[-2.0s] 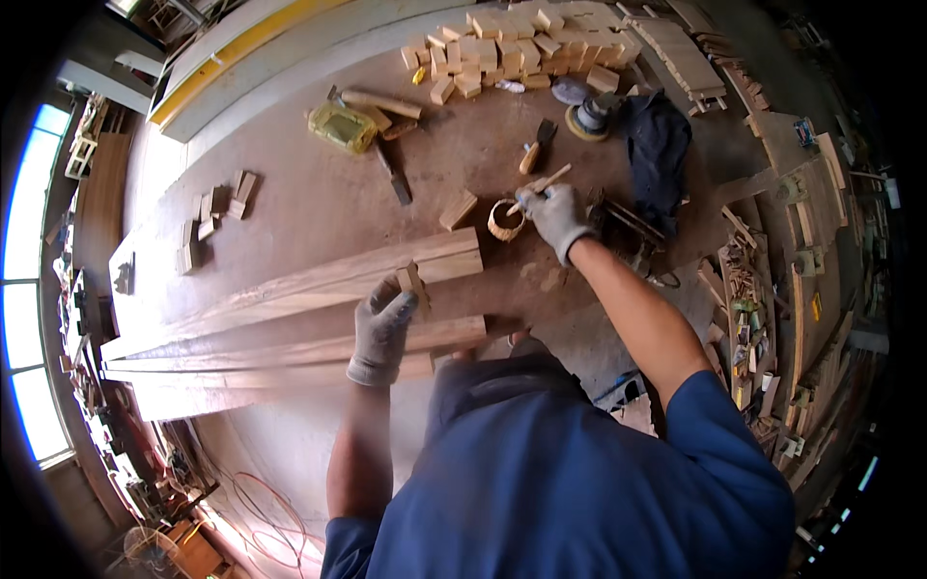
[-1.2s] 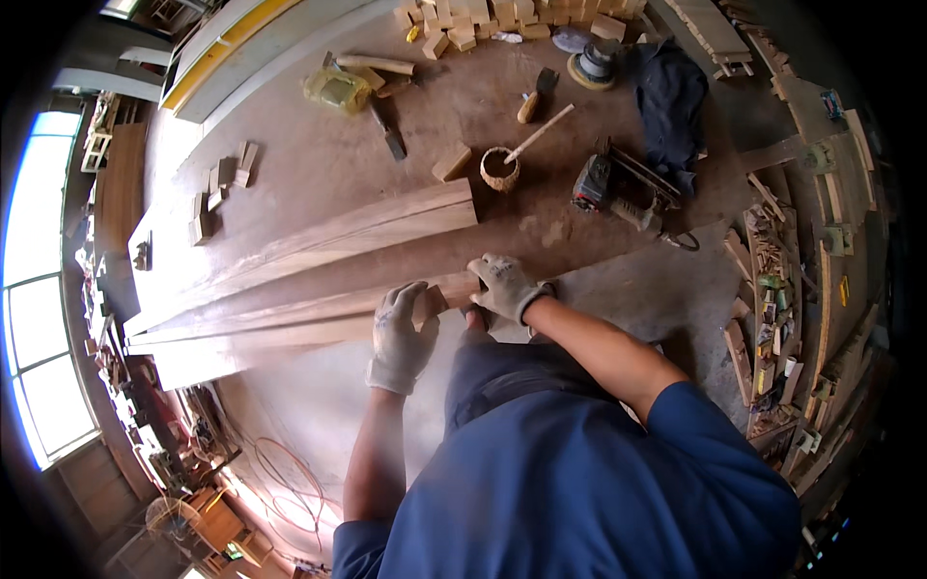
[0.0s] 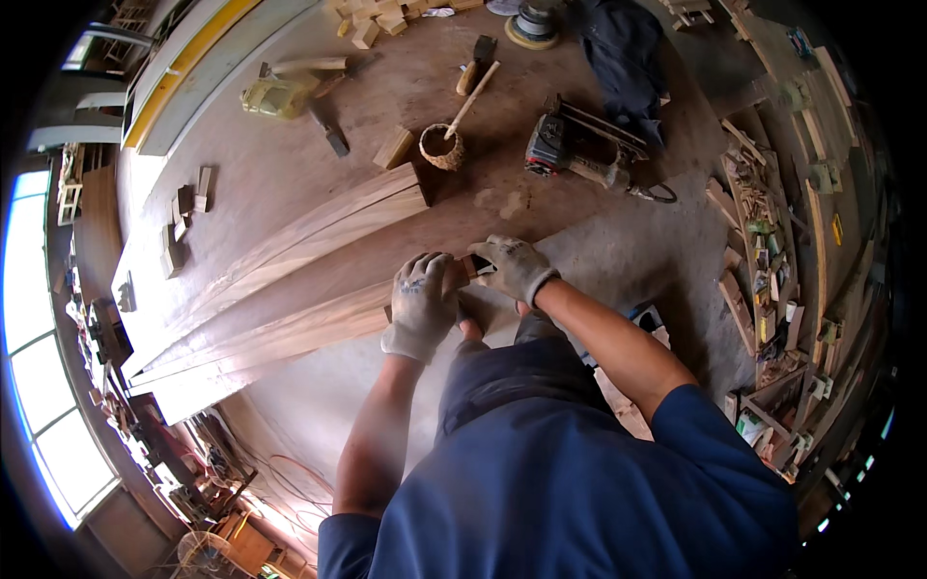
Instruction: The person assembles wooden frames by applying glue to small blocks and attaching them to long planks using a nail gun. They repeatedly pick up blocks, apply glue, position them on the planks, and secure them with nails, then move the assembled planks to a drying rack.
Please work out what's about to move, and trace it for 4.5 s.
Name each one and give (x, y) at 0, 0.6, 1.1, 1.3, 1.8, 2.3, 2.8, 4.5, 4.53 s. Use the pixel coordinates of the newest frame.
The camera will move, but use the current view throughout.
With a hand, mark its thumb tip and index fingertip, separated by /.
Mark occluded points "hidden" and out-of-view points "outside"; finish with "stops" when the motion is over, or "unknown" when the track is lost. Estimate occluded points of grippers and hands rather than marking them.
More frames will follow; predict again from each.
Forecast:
pneumatic nail gun: (574, 149) (574, 149) (574, 149) (574, 149) (574, 149) (574, 149) (574, 149) (556, 228) (559, 235)
right hand: (480, 277)/(474, 249) (478, 279)/(470, 253) (478, 277)/(469, 251) (482, 284)/(482, 263) (469, 274)/(475, 267) (468, 273)/(477, 267) (470, 274)/(477, 266) (562, 249)/(553, 222) (559, 257)/(551, 233)

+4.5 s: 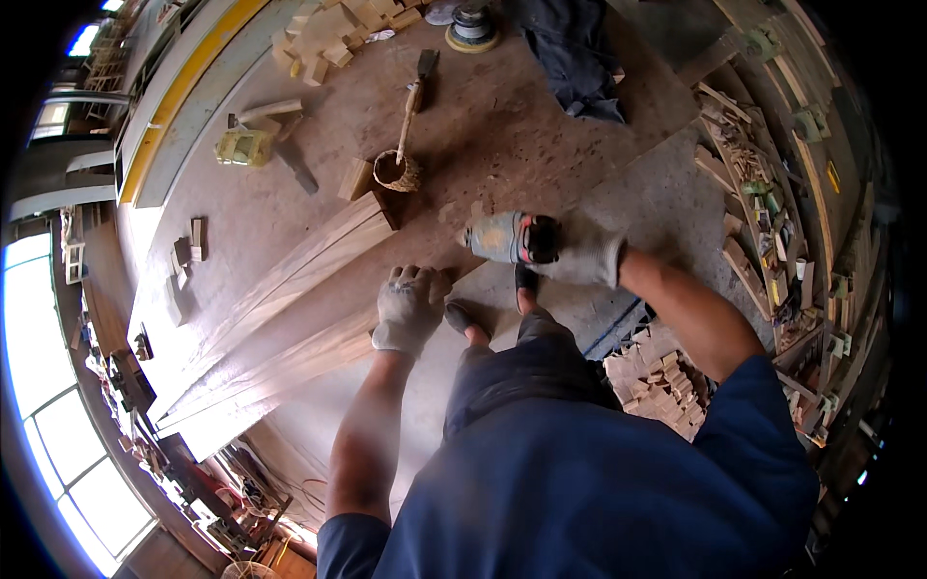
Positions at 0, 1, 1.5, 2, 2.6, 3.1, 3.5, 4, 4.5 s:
pneumatic nail gun: (521, 239) (496, 267) (496, 267) (498, 264) (507, 240) (421, 236) (382, 258) (374, 272) (362, 294)
left hand: (435, 294)/(432, 276) (436, 294)/(434, 273) (437, 293)/(434, 273) (436, 294)/(435, 273) (441, 291)/(436, 263) (468, 273)/(461, 258) (475, 262)/(466, 244) (468, 248)/(465, 225) (475, 248)/(460, 223)
right hand: (528, 260)/(517, 236) (511, 291)/(498, 268) (510, 292)/(502, 272) (509, 285)/(503, 266) (512, 267)/(501, 246) (445, 268)/(436, 247) (402, 283)/(401, 263) (393, 279)/(403, 258) (378, 291)/(392, 273)

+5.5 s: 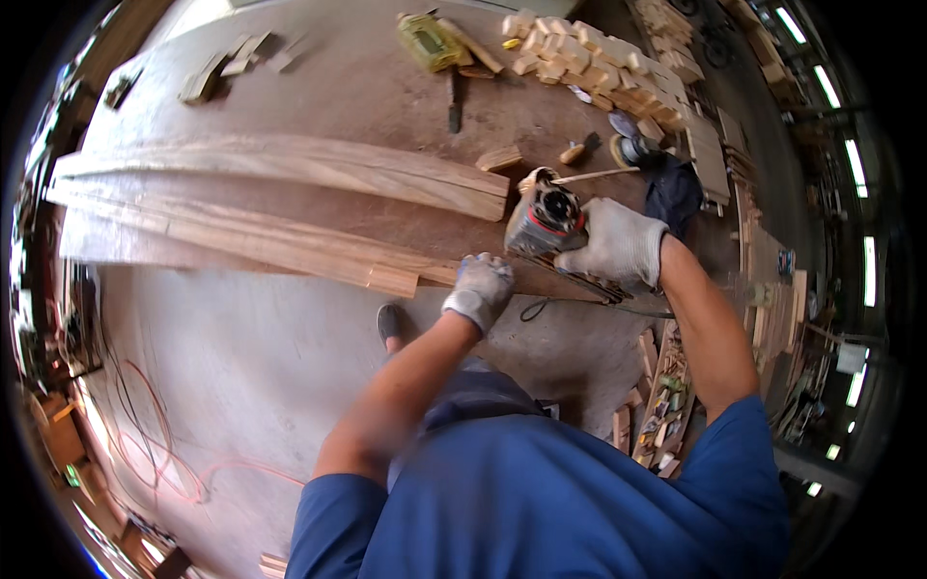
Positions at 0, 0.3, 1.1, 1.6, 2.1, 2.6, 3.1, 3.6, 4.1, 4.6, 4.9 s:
pneumatic nail gun: (553, 227) (610, 250) (605, 249) (605, 249) (605, 249) (605, 249) (605, 249) (605, 249) hidden hidden hidden
pair of long wooden planks: (253, 237) (253, 237) (253, 237) (239, 234) (221, 229) (210, 216) (203, 223) (163, 206) (146, 188) (130, 191) (127, 189)
left hand: (503, 284)/(500, 276) (485, 281)/(485, 275) (461, 286)/(468, 271) (474, 291)/(484, 289) (476, 308)/(475, 278) (379, 373)/(363, 358) (369, 442)/(359, 442) (296, 436)/(296, 436) (252, 423)/(256, 424) (209, 402)/(219, 406) (177, 376)/(186, 379)
right hand: (567, 262)/(573, 251) (613, 274)/(618, 260) (558, 278)/(572, 249) (474, 292)/(483, 274) (482, 288)/(488, 261) (417, 271)/(421, 225) (390, 282)/(385, 220) (400, 275)/(410, 206) (233, 239)/(241, 179) (145, 222)/(156, 171) (134, 218)/(144, 166)

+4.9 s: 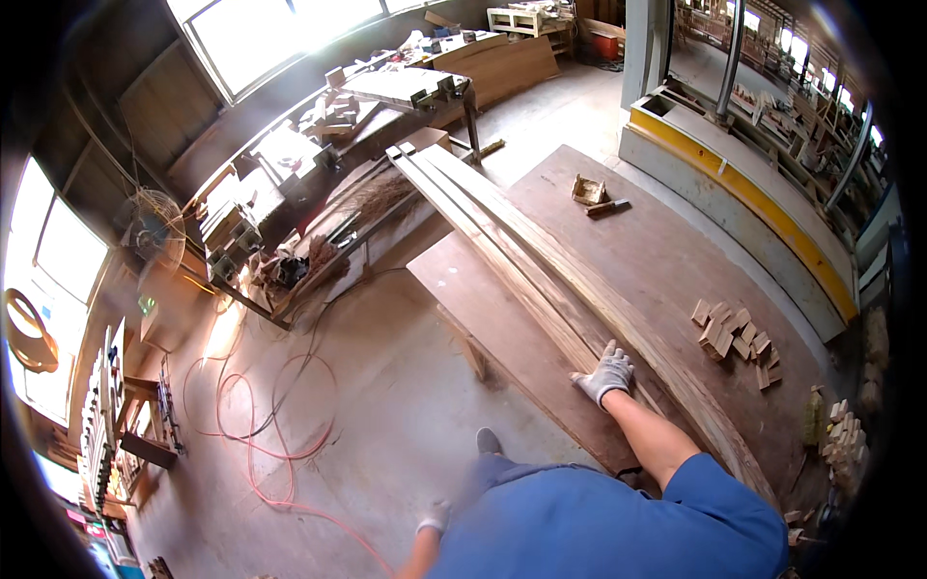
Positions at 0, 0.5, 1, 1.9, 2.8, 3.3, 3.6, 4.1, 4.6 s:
pair of long wooden planks: (547, 316) (542, 306) (552, 325) (496, 355) (404, 480) (353, 535) (307, 556) (229, 537) (189, 535)
left hand: (446, 504)/(442, 505) (426, 433)/(422, 431) (510, 393)/(503, 392) (494, 339)/(509, 339) (371, 477)/(386, 470) (321, 559)/(335, 544) outside/(300, 567) (229, 570)/(243, 563) (190, 562)/(199, 557)
right hand: (571, 379)/(614, 341) (568, 377)/(607, 342) (583, 399)/(612, 368) (612, 476)/(629, 451) (529, 445)/(529, 421) (371, 517)/(377, 483) (296, 543)/(307, 512) (218, 519)/(231, 502) (172, 522)/(181, 510)

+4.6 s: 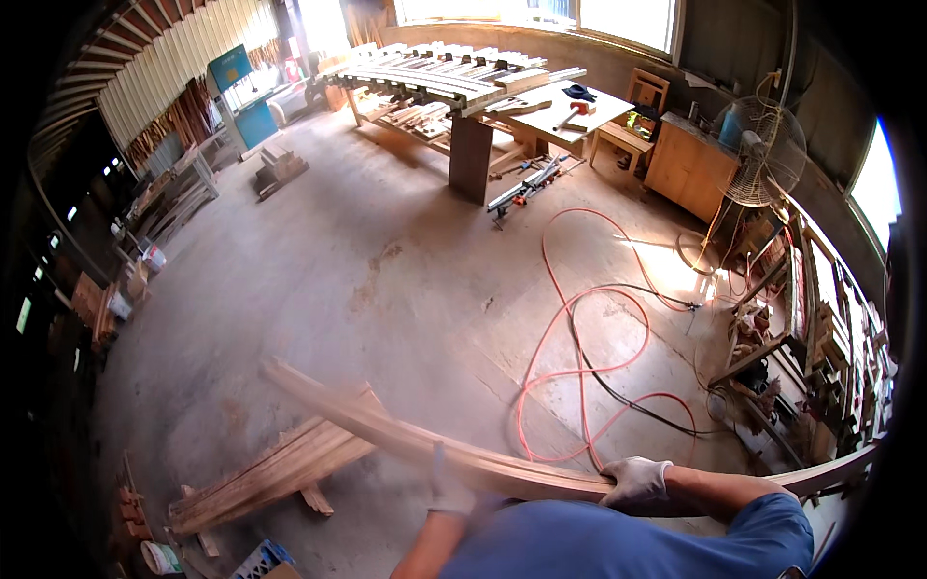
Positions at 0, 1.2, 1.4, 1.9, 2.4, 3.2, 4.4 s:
pair of long wooden planks: (536, 482) (423, 274) (410, 250) (391, 205) (390, 171) (392, 130) (413, 128)
left hand: (438, 445)/(450, 439) (344, 192)/(355, 204) (336, 166)/(346, 179) (345, 138)/(348, 150) (346, 113)/(355, 121) (364, 80)/(370, 84) (379, 78)/(384, 82)
right hand: (598, 512)/(606, 488) (403, 173)/(419, 185) (385, 153)/(400, 165) (381, 123)/(392, 133) (378, 102)/(391, 110) (378, 83)/(388, 84) (392, 78)/(404, 74)

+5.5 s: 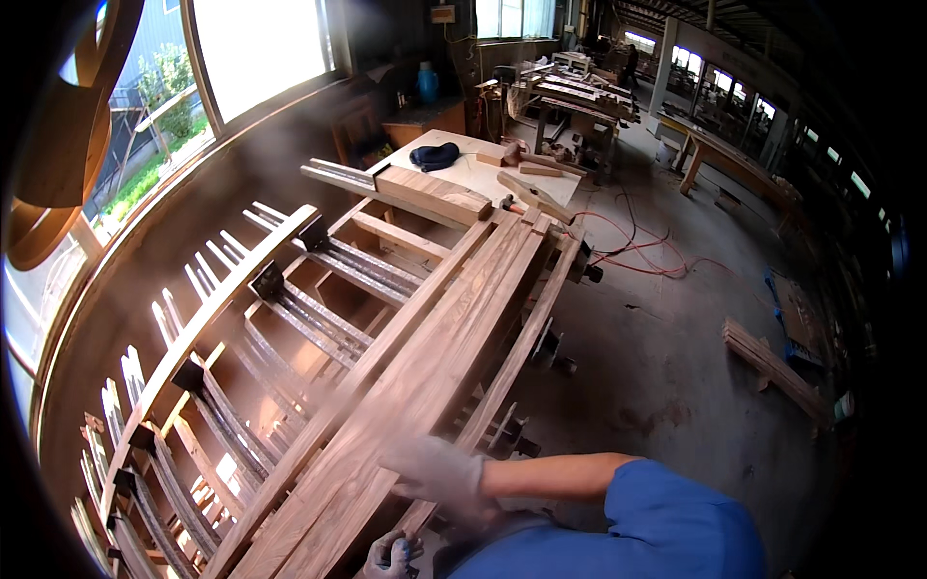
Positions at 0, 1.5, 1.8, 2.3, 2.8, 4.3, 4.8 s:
left hand: (401, 541)/(401, 533) (710, 416)/(706, 409) (711, 372)/(708, 368) (768, 295)/(766, 291) (676, 312)/(670, 316) (712, 237)/(709, 241) (722, 213)/(721, 214)
right hand: (401, 489)/(387, 461) (683, 486)/(682, 490) (694, 461)/(691, 465) (707, 436)/(701, 446) (749, 360)/(748, 364) (767, 253)/(767, 255) (766, 255)/(765, 259)

